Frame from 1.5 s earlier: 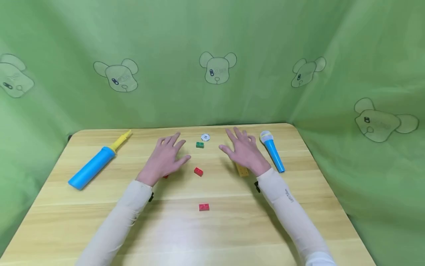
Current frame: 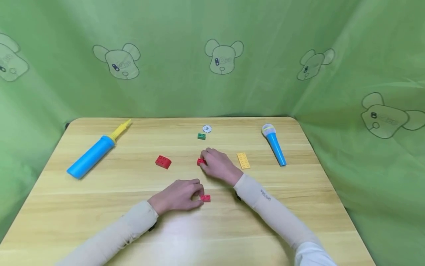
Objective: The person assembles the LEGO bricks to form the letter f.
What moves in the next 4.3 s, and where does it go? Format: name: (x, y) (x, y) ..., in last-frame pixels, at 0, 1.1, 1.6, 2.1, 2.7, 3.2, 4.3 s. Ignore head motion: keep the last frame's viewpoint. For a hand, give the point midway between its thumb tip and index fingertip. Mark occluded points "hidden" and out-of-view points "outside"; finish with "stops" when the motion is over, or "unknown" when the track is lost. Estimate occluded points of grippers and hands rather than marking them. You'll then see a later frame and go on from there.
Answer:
small red LEGO brick: (206, 198) (199, 186) (199, 185) (199, 184) (198, 184) (200, 186) (203, 185)
small red LEGO brick: (201, 162) (203, 182) (202, 181) (202, 181) (200, 181) (201, 183) (203, 180)
left hand: (212, 199) (208, 186) (208, 185) (209, 185) (209, 184) (212, 183) (215, 187)
right hand: (212, 162) (213, 184) (212, 184) (213, 185) (212, 184) (211, 184) (253, 163)

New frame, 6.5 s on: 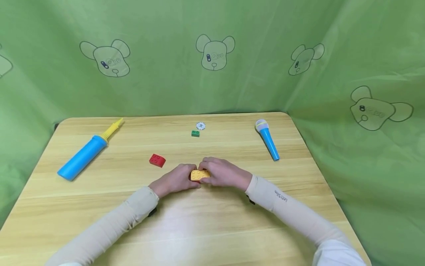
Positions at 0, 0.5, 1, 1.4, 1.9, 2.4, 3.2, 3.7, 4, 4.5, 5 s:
yellow LEGO plate: (200, 175) (200, 175) (201, 177) (200, 178) (200, 178) (200, 177) (195, 178) (194, 177) (194, 177) (199, 182) (197, 184)
small green LEGO brick: (195, 134) (195, 134) (195, 134) (194, 135) (199, 139) (200, 167) (198, 175) (197, 175) (197, 174) (196, 181) (194, 181)
right hand: (212, 177) (211, 177) (207, 134) (207, 136) (209, 141) (210, 167) (209, 177) (209, 178) (207, 178) (182, 152) (169, 157)

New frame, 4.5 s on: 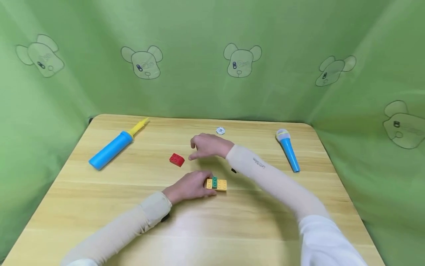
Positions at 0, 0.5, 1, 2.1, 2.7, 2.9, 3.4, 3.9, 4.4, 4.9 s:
large curved red LEGO brick: (177, 160) (176, 159) (175, 158) (217, 161) (222, 174) stops
right hand: (202, 153) (189, 157) (187, 159) (229, 165) (234, 177) (233, 178) (233, 180) stops

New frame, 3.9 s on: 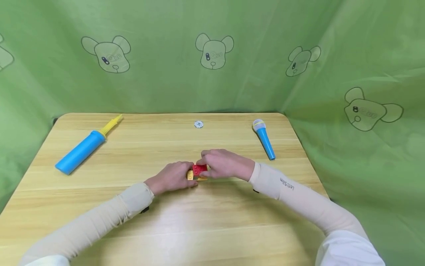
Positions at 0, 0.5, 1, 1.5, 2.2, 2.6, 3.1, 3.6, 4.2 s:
small red LEGO brick: hidden hidden hidden hidden (199, 164) (197, 151) (197, 150) (195, 158) (195, 160)
small red LEGO brick: hidden hidden hidden hidden (199, 159) (197, 146) (197, 147) (195, 153) (196, 155)
yellow LEGO plate: (197, 177) (196, 178) (196, 178) (195, 176) (201, 151) (200, 141) (199, 144) (197, 150) (198, 152)
small green LEGO brick: (195, 177) (196, 177) (196, 177) (195, 175) (199, 148) (197, 137) (196, 138) (195, 145) (195, 147)
large curved red LEGO brick: (200, 170) (200, 171) (199, 170) (199, 166) (204, 141) (201, 132) (201, 135) (199, 143) (199, 144)
left hand: (206, 179) (207, 178) (206, 178) (208, 176) (210, 156) (209, 148) (208, 148) (206, 156) (206, 158)
right hand: (211, 173) (211, 174) (212, 174) (211, 170) (214, 140) (212, 129) (209, 132) (208, 140) (207, 142)

